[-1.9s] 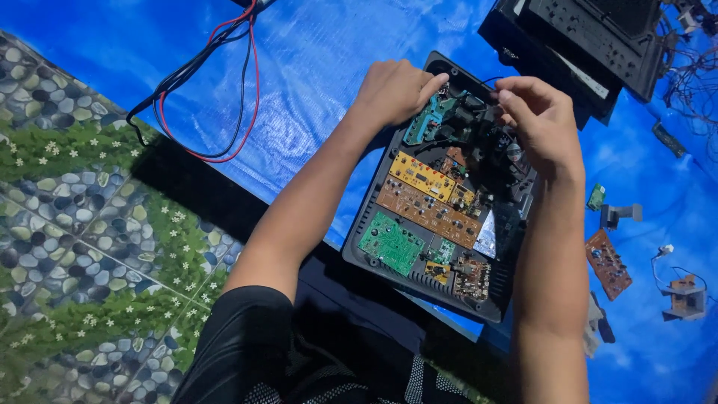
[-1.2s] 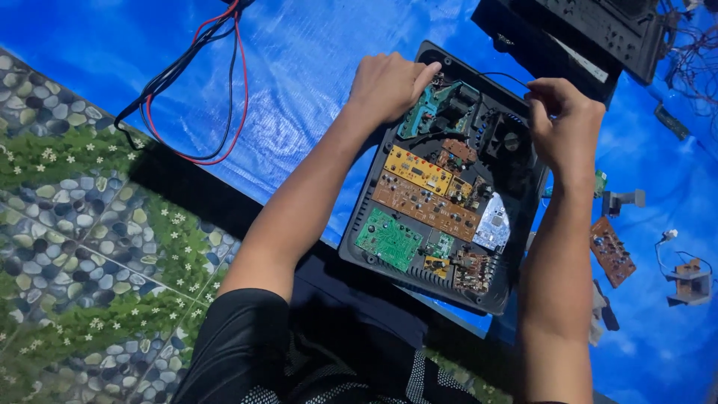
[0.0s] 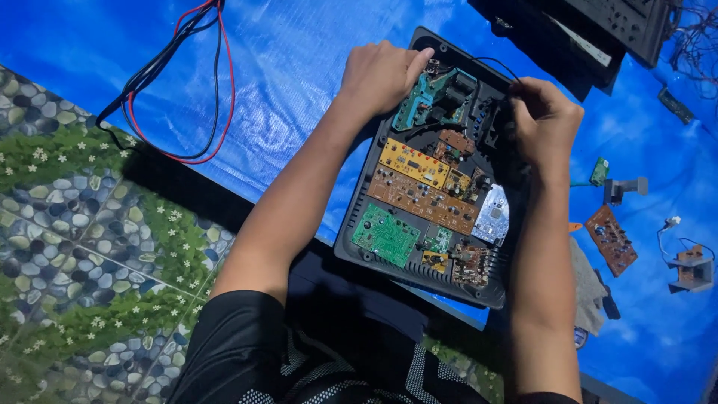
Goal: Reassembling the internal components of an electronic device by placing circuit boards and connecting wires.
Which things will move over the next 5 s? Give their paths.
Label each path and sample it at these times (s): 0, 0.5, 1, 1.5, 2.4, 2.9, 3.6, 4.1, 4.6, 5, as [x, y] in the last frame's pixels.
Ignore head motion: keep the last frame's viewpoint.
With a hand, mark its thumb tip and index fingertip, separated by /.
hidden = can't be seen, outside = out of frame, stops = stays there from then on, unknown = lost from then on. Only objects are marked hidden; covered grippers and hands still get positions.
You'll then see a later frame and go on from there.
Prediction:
left hand: [425, 51]/[398, 81] [423, 50]/[398, 82] [422, 50]/[396, 83] [422, 49]/[398, 80] [394, 4]/[393, 16] [427, 49]/[396, 77] [409, 21]/[412, 16] [409, 19]/[394, 44] [407, 25]/[394, 53] [408, 24]/[393, 55]
right hand: [517, 98]/[518, 81] [518, 103]/[518, 88] [515, 104]/[516, 86] [504, 102]/[511, 83] [446, 72]/[444, 58] [441, 69]/[443, 63] [435, 82]/[434, 69] [429, 78]/[431, 61] [435, 68]/[434, 63] [438, 70]/[434, 64]

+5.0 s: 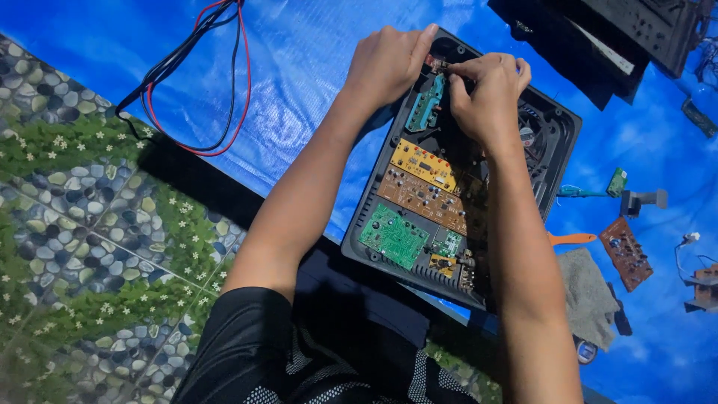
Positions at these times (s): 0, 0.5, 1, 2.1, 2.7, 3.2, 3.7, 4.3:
left hand: [429, 32]/[412, 62] [429, 30]/[414, 60] [427, 30]/[408, 58] [427, 54]/[418, 57] [431, 55]/[423, 50] [432, 52]/[423, 52] [431, 45]/[416, 56] [415, 21]/[409, 29]
right hand: [456, 77]/[453, 72] [449, 64]/[455, 60] [457, 59]/[462, 62] [459, 62]/[463, 67] [462, 57]/[467, 61] [455, 68]/[455, 58] [457, 63]/[456, 59] [455, 69]/[456, 60]

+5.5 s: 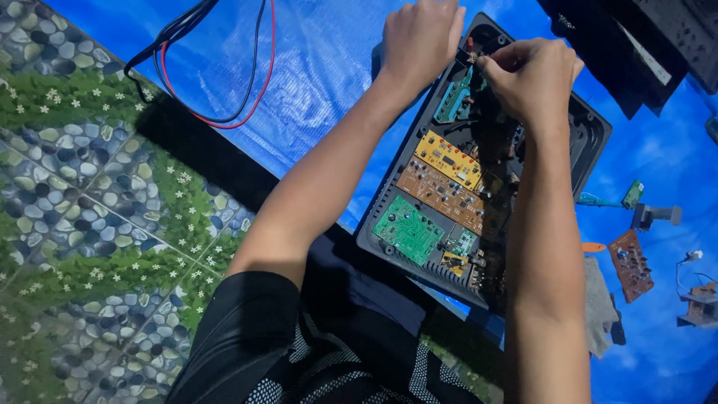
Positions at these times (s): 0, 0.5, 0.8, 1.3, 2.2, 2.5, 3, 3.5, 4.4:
left hand: [456, 8]/[452, 5] [452, 10]/[451, 7] [452, 13]/[444, 19] [440, 14]/[437, 8] [427, 23]/[428, 5] [425, 25]/[425, 6] [424, 26]/[424, 5] [422, 25]/[423, 9] [431, 29]/[421, 24]
right hand: [486, 58]/[496, 60] [483, 53]/[497, 60] [481, 52]/[496, 59] [502, 51]/[508, 56] [489, 62]/[492, 51] [489, 62]/[491, 55] [491, 63]/[493, 55] [485, 64]/[493, 54] outside

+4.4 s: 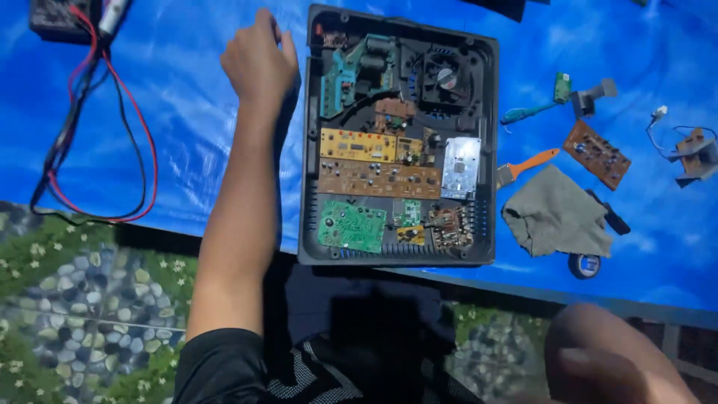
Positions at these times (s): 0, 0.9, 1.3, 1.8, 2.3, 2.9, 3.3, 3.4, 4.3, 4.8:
black plastic device casing with circuit boards: [399, 139] [398, 159] [402, 158] [398, 147] stops
thin red and black fan wire: [440, 119] [440, 119] [440, 119] [434, 128] [435, 131] [438, 121] [435, 110] [438, 116] [460, 126] [466, 126]
left hand: [286, 33]/[274, 33] [341, 116]/[320, 100] [327, 233]/[316, 213] [305, 233]/[305, 216] [302, 233]/[306, 217] [300, 233]/[307, 216] [300, 234]/[305, 217] [298, 233]/[305, 217] [330, 245]/[327, 229] [458, 229]/[467, 204]
right hand: [515, 393]/[500, 364] [506, 263]/[512, 240] [519, 229]/[539, 208] [467, 149]/[467, 142] [473, 141]/[471, 135] [469, 140]/[460, 131] [464, 135]/[457, 127] [469, 137]/[464, 131] [487, 140]/[484, 140] [490, 139]/[487, 136]

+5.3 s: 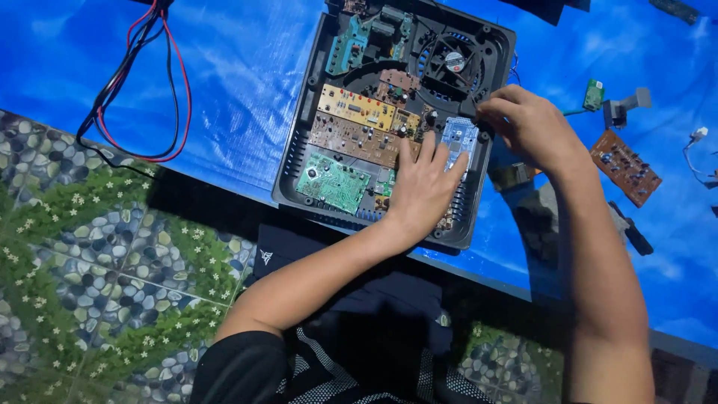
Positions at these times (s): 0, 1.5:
right hand: [497, 121]/[481, 113] [487, 109]/[482, 100]

